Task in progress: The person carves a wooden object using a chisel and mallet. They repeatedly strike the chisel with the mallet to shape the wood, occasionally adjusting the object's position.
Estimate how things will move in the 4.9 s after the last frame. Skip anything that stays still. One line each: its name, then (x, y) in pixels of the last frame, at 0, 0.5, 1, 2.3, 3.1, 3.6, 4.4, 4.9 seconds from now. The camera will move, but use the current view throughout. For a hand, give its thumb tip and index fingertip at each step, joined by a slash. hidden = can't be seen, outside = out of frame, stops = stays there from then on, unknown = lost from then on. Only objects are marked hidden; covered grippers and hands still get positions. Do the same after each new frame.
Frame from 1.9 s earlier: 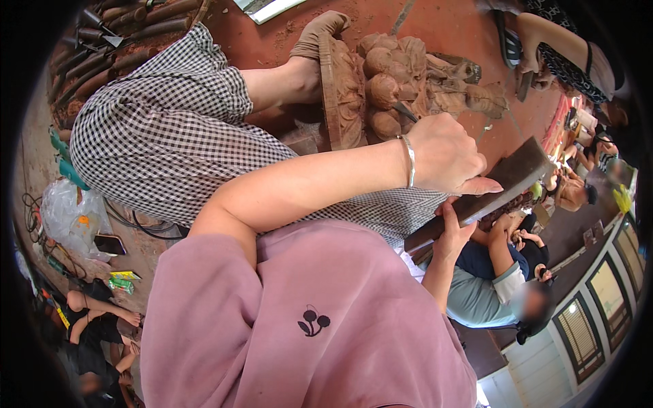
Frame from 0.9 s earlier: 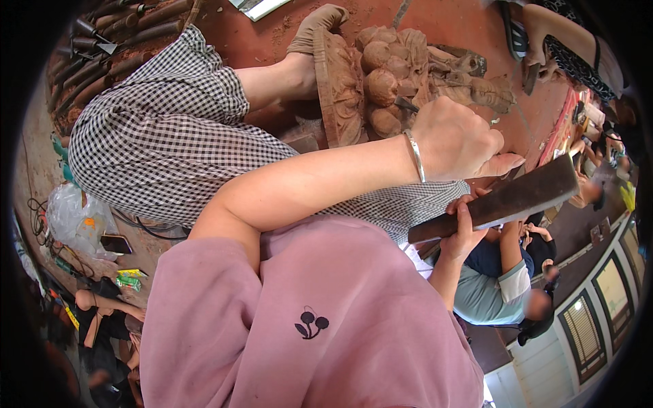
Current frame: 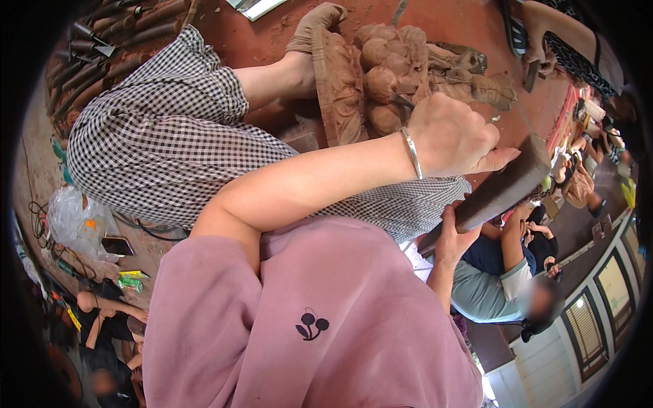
dark-handled chisel: (406, 102) (410, 111) (408, 106) (405, 101) (406, 103) (401, 94) (446, 135) (434, 114)
wooden bar mallet: (495, 192) (494, 200) (499, 200) (490, 201) (495, 199) (497, 187) (446, 181) (393, 157)
left hand: (509, 157)/(470, 147) (500, 179)/(464, 160) (504, 179)/(466, 160) (500, 162)/(462, 148) (504, 163)/(471, 152) (510, 129)/(469, 123) (452, 144)/(445, 130) (443, 126)/(436, 111)
right hand: (448, 205)/(467, 195) (446, 206)/(463, 194) (448, 206)/(468, 193) (442, 205)/(458, 193) (446, 208)/(464, 194) (453, 198)/(471, 186) (436, 179)/(434, 177) (397, 135)/(391, 140)

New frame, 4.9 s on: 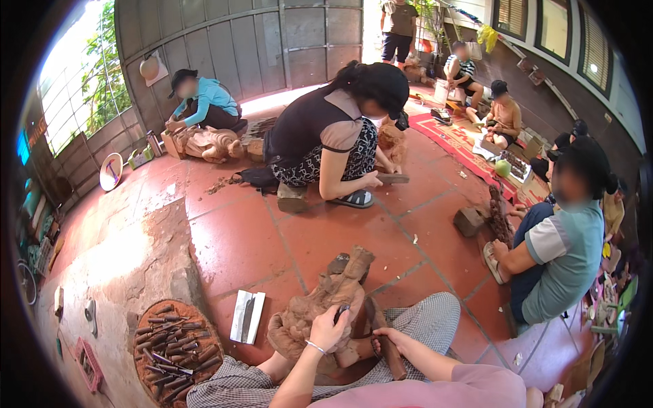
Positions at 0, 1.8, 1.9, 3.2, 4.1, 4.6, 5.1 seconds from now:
dark-handled chisel: (340, 313) (351, 311) (350, 310) (332, 302) (325, 304) (322, 305) (334, 305)
wooden bar mallet: (387, 342) (410, 319) (409, 314) (382, 276) (387, 277) (379, 281) (392, 279)
left hand: (347, 313)/(342, 310) (360, 314)/(348, 304) (358, 313)/(345, 303) (337, 303)/(327, 297) (331, 305)/(324, 302) (332, 308)/(323, 303) (341, 308)/(329, 302)
right hand: (373, 331)/(374, 337) (402, 318)/(398, 317) (402, 316)/(399, 314) (376, 307)/(380, 296) (380, 307)/(385, 297) (382, 310)/(385, 300) (380, 309)/(381, 295)

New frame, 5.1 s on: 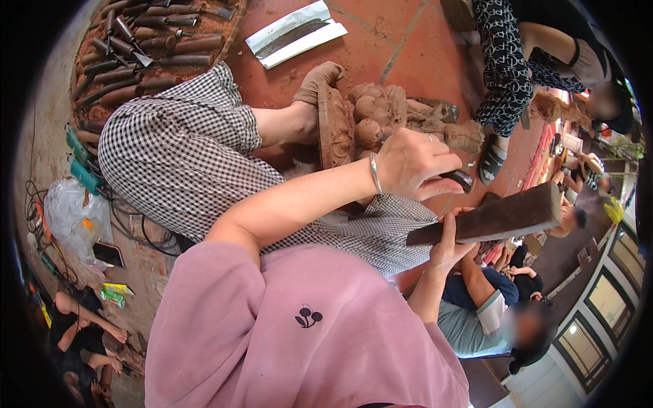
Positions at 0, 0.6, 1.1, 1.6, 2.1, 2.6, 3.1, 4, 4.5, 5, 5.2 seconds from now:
dark-handled chisel: (453, 176) (448, 158) (451, 169) (434, 153) (410, 113) (361, 98) (373, 98) (427, 240) (439, 223) (430, 231) (439, 222)
wooden bar mallet: (490, 219) (476, 188) (485, 205) (448, 172) (354, 145) (436, 183) (395, 218) (383, 227) (386, 232) (388, 250) (396, 248)
carved wooden statue: (388, 118) (388, 118) (388, 118) (388, 118) (424, 131) (382, 130) (386, 129) (394, 128) stops
left hand: (455, 190)/(451, 165) (460, 175)/(450, 152) (455, 184)/(449, 161) (444, 169)/(443, 149) (410, 127)/(407, 111) (372, 119)/(357, 90) (363, 111)/(360, 90) (426, 253)/(427, 238) (435, 236)/(430, 214) (427, 244)/(421, 221) (437, 232)/(429, 207)
right hand: (448, 213)/(462, 207) (444, 205)/(456, 202) (444, 209)/(457, 203) (434, 207)/(453, 199) (380, 176)/(413, 145) (413, 207)/(412, 186) (412, 203)/(402, 200) (403, 193)/(394, 193) (403, 199)/(393, 198) (414, 205)/(404, 201) (422, 215)/(413, 210)

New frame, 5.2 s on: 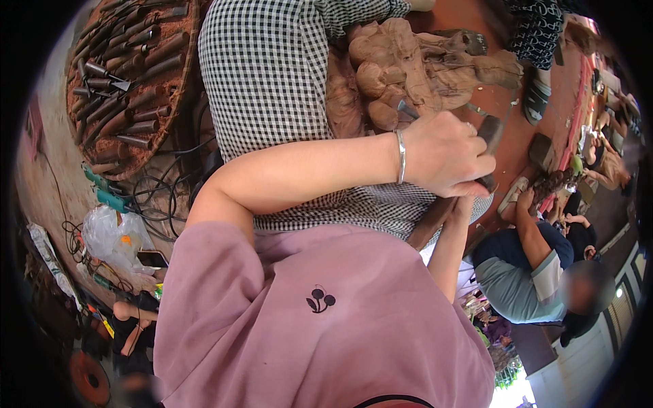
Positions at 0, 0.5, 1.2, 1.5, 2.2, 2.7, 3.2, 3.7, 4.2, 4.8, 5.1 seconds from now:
dark-handled chisel: (482, 181) (496, 150) (497, 133) (494, 127) (486, 132) (481, 194) (476, 164) (469, 163) (426, 26) (414, 29) (424, 33)
wooden bar mallet: (441, 207) (537, 202) (535, 186) (534, 165) (533, 168) (531, 190) (531, 220) (520, 199) (546, 172) (601, 104) (558, 66)
left hand: (480, 194)/(467, 163) (500, 173)/(485, 137) (511, 162)/(490, 125) (509, 159)/(488, 120) (499, 164)/(483, 121) (478, 213)/(471, 172) (484, 195)/(463, 152) (477, 191)/(464, 150) outside outside/(435, 13) outside/(437, 27)
right hand: (466, 168)/(456, 162) (501, 192)/(518, 179) (485, 175)/(498, 173) (485, 176)/(499, 174) (486, 177)/(493, 179) (465, 198)/(491, 186) (482, 193)/(496, 190) (480, 190)/(493, 182) (502, 180)/(516, 173) (557, 118)/(571, 104) (559, 107)/(570, 63)

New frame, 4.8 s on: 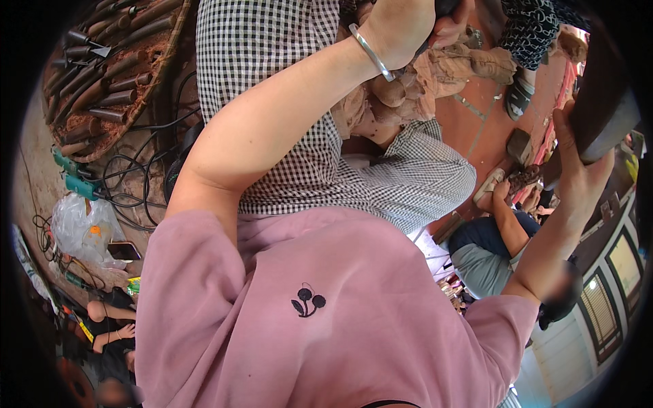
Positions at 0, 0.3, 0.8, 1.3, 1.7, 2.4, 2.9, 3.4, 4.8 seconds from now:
dark-handled chisel: (441, 12) (453, 18) (445, 24) (444, 20) (432, 26) outside outside outside (465, 6)
wooden bar mallet: (597, 107) (563, 69) (565, 75) (582, 87) (511, 46) (440, 125) (451, 112) (394, 122) (398, 137)
left hand: outside/(463, 3) outside/(466, 15) outside/(457, 33) outside/(458, 30) outside/(439, 40) outside outside outside outside/(490, 2)
right hand: (557, 113)/(569, 102) (560, 104)/(574, 69) (556, 121)/(575, 78) (560, 133)/(578, 88) (559, 154)/(568, 100) (271, 197)/(259, 140) (440, 111)/(430, 104) (399, 103)/(389, 108) (412, 108)/(403, 112)

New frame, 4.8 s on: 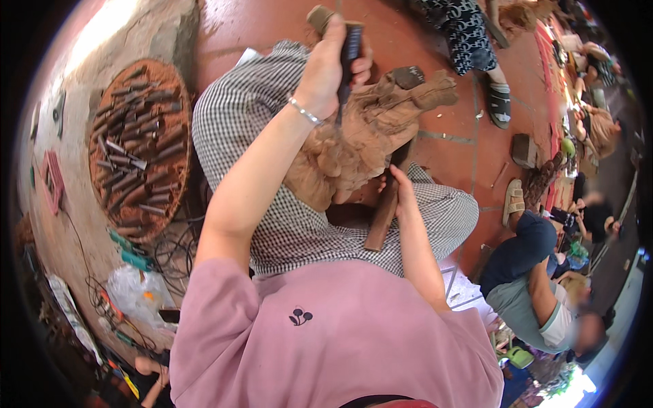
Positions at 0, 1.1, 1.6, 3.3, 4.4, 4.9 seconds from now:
dark-handled chisel: (347, 71) (367, 85) (360, 92) (421, 95) (418, 95) (415, 96)
wooden bar mallet: (389, 194) (490, 86) (473, 85) (504, 119) (476, 115) (477, 116)
left hand: (334, 15)/(365, 51) (348, 54)/(375, 99) (334, 69)/(368, 93) (428, 107)/(418, 103) (425, 105)/(409, 96) (426, 107)/(408, 95)
right hand: (392, 165)/(386, 171) (462, 131)/(474, 113) (462, 139)/(472, 109) (484, 160)/(494, 144) (464, 159)/(473, 147) (465, 161)/(476, 151)

